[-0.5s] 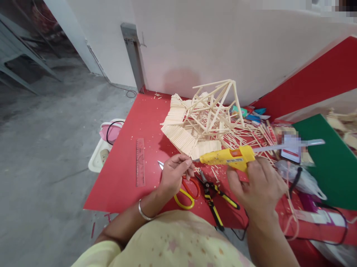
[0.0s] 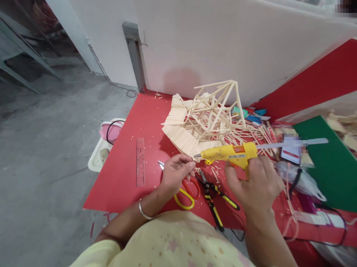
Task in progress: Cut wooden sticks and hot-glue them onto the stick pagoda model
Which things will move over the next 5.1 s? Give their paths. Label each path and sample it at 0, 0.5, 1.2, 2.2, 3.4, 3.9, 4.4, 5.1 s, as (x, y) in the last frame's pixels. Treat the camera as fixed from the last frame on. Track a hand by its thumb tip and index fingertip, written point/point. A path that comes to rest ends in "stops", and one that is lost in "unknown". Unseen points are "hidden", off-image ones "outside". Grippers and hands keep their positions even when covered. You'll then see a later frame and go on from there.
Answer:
yellow hot glue gun: (235, 154) (233, 154) (233, 153) (234, 154) (246, 176) (234, 179) (247, 184) (247, 184)
short wooden stick piece: (194, 159) (193, 159) (192, 159) (193, 160) (185, 163) hidden hidden hidden
left hand: (194, 163)/(191, 163) (194, 161)/(191, 162) (192, 160)/(190, 163) (194, 162)/(192, 163) (187, 161)/(184, 171) unknown
right hand: (230, 162)/(241, 160) (227, 162)/(239, 158) (227, 162)/(238, 156) (227, 163)/(238, 159) (243, 188)/(245, 188) (233, 191)/(232, 181) (189, 167)/(192, 153) (202, 162)/(199, 158)

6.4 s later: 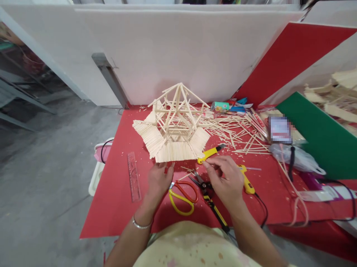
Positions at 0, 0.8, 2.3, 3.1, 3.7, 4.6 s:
short wooden stick piece: (203, 161) (202, 161) (199, 169) (199, 169) (200, 170) (197, 168)
left hand: (171, 164)/(169, 168) (172, 172)/(172, 177) (197, 175)/(197, 180) (198, 176)/(197, 181) (198, 176)/(196, 181) (190, 169)/(188, 166)
right hand: (206, 164)/(207, 163) (208, 164)/(206, 161) (211, 165)/(208, 162) (209, 166)/(207, 162) (209, 168)/(208, 163) (209, 173)/(206, 168)

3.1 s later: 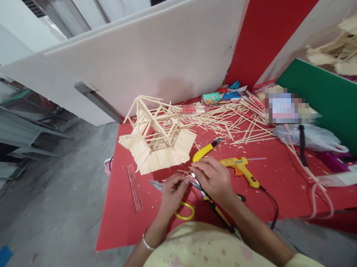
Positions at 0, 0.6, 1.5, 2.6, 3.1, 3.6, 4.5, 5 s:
short wooden stick piece: (187, 173) (189, 173) (186, 172) (179, 173) (179, 170) hidden hidden hidden
left hand: (189, 180)/(190, 184) (189, 179)/(190, 184) (181, 173)/(180, 171) (177, 170)/(181, 168) (178, 171)/(181, 168) (175, 172)/(179, 167) (169, 172)/(173, 168) (171, 171)/(174, 169)
right hand: (195, 169)/(191, 166) (195, 171)/(193, 167) (197, 176)/(193, 172) (183, 181)/(177, 174) (184, 186)/(179, 167) (182, 190)/(176, 169) (179, 188)/(174, 168) (179, 188)/(174, 169)

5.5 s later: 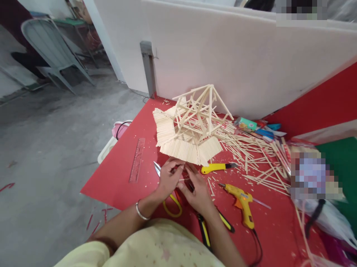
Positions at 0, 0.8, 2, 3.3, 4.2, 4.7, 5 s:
short wooden stick piece: hidden hidden (191, 172) (190, 174) (200, 175) (202, 167) (202, 165)
left hand: (181, 166)/(185, 165) (184, 167)/(186, 166) (186, 168)/(187, 169) (187, 169)/(189, 170) (189, 173)/(192, 179) stops
right hand: (180, 184)/(184, 164) (188, 180)/(187, 171) (197, 177)/(194, 175) (196, 177)/(194, 175) (201, 178)/(201, 176) (203, 169)/(205, 169) (205, 169)/(205, 164)

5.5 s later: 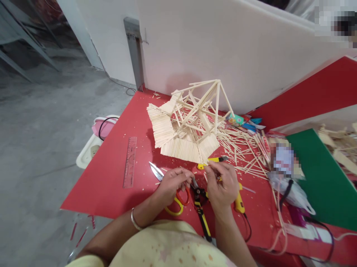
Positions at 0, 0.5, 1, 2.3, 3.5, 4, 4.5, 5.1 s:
yellow hot glue gun: (239, 195) (239, 195) (239, 195) (239, 195) (239, 195) (233, 188) (235, 171) (233, 185)
short wooden stick piece: (205, 164) (212, 175) hidden hidden (203, 165) (208, 169) (206, 178) (199, 179)
left hand: (191, 172)/(193, 177) (191, 172)/(192, 175) (188, 168)/(186, 168) (174, 159)/(171, 160) (186, 169)/(184, 165) (211, 172)/(208, 170) (209, 179)/(207, 181) (206, 179)/(202, 184)
right hand: (207, 167)/(209, 162) (216, 181)/(215, 174) (214, 194)/(211, 191) (203, 188)/(200, 185) (204, 169)/(200, 165) (236, 200)/(241, 194) (234, 182)/(239, 175) (229, 201)/(233, 192)

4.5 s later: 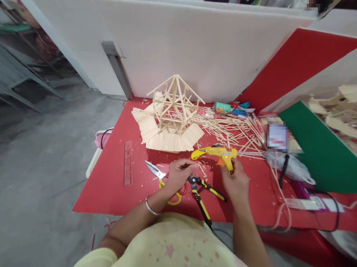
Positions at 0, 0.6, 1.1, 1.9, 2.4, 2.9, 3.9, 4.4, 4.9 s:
yellow hot glue gun: (224, 155) (220, 167) (232, 172) stops
short wooden stick piece: (194, 165) (189, 167) (181, 166) hidden hidden hidden hidden hidden hidden
left hand: (197, 165)/(197, 168) (195, 165)/(193, 171) (184, 166)/(185, 172) (164, 158)/(160, 152) (168, 158)/(160, 149) (168, 157)/(161, 149) unknown
right hand: (224, 165)/(230, 159) (218, 181)/(223, 174) (234, 181)/(234, 177) (187, 156)/(188, 153) (176, 158)/(180, 163) (176, 158)/(180, 163) (173, 175)/(169, 165) (201, 135)/(197, 126) (197, 149)/(194, 138)

